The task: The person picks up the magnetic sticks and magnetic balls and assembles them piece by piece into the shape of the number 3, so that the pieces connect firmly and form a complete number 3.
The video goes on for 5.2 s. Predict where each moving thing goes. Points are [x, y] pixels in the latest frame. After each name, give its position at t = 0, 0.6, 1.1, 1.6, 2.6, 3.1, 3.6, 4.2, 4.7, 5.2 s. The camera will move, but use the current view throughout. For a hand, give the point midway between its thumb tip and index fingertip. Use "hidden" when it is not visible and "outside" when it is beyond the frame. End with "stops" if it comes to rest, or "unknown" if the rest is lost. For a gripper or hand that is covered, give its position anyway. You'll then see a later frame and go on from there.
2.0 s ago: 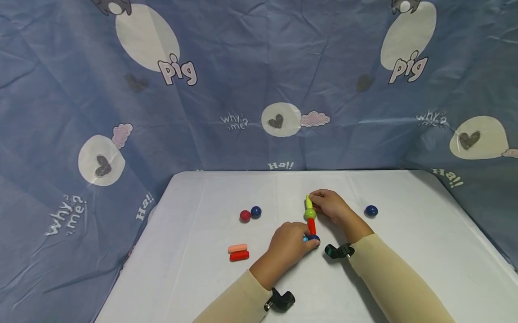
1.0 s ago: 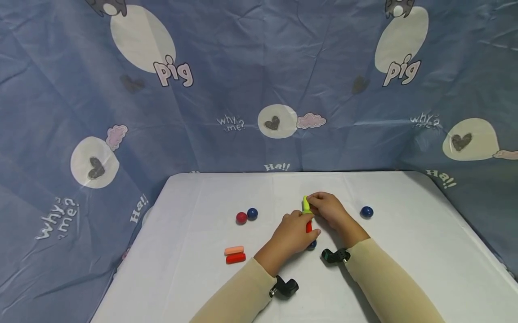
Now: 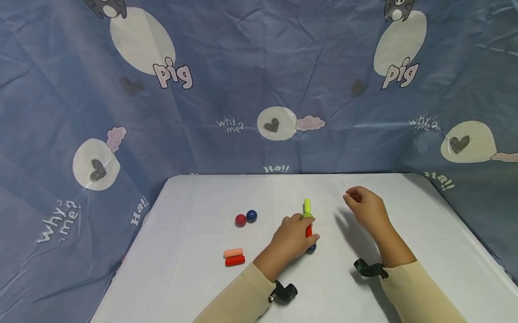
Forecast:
dark blue magnetic ball: [365, 214] [365, 214] [366, 214] [366, 213] [336, 205] [321, 200] [312, 198] [306, 196] stops
left hand: [311, 228] [312, 228] [312, 228] [312, 227] [312, 228] [312, 228] [311, 228] [312, 228] [311, 228] [286, 225]
right hand: [339, 195] [360, 210] [361, 214] [363, 214] [331, 203] [316, 199] [308, 196] [301, 194] stops

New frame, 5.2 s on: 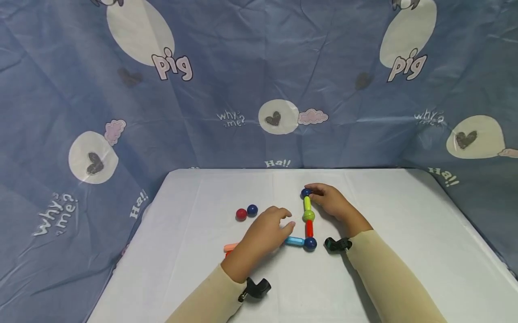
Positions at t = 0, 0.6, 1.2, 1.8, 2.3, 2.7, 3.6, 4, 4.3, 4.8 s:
peach magnetic stick: [231, 248] [231, 248] [234, 247] [234, 247] [234, 246] [240, 234] [271, 205] [280, 198] [288, 193] [293, 192]
left hand: [287, 221] [235, 241] [227, 248] [227, 250] [226, 249] [233, 238] [263, 206] [272, 199] [281, 193] [284, 192]

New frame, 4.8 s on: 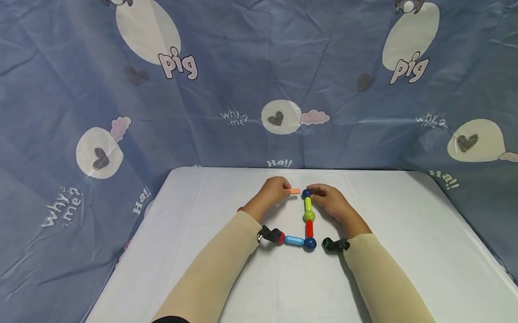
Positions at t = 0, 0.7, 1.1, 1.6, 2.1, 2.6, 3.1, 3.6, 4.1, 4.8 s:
red magnetic ball: [240, 210] [240, 210] [240, 210] [240, 210] [240, 210] [240, 210] [243, 213] [242, 214] [243, 213] [247, 199]
left hand: [285, 191] [288, 193] [286, 189] [262, 177] [252, 192] [243, 207] [240, 215] [238, 214] [238, 214] [242, 199]

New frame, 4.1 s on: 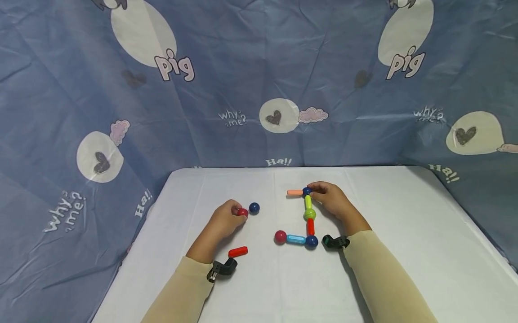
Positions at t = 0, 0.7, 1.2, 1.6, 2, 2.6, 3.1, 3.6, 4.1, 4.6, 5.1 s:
red magnetic ball: [243, 213] [247, 198] [259, 193] [270, 190] [275, 186] [281, 191] stops
left hand: [239, 214] [242, 198] [254, 193] [265, 190] [270, 186] [276, 192] [276, 192] [275, 192] [275, 192] [275, 193] [274, 188]
right hand: [303, 190] [304, 190] [303, 191] [303, 191] [303, 191] [304, 191] [303, 191] [304, 190] [306, 200] [305, 214] [306, 214]

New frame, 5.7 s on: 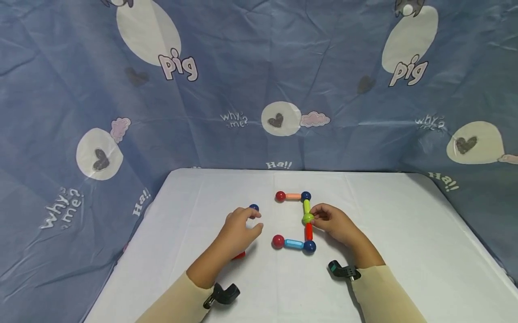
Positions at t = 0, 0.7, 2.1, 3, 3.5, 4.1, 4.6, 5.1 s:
red magnetic stick: [239, 256] [239, 256] [235, 251] [262, 228] [276, 221] [288, 216] [292, 215] [297, 216]
left hand: [256, 220] [231, 252] [231, 253] [257, 231] [271, 224] [281, 217] [286, 216] [289, 216]

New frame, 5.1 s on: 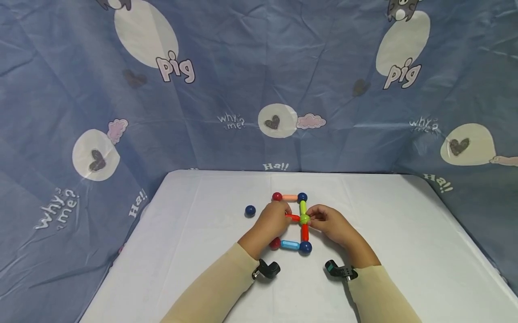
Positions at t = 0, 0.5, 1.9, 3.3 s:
dark blue magnetic ball: [250, 211] [250, 211] [250, 211] [277, 215]
left hand: [286, 217] [282, 211] [248, 209] [274, 214]

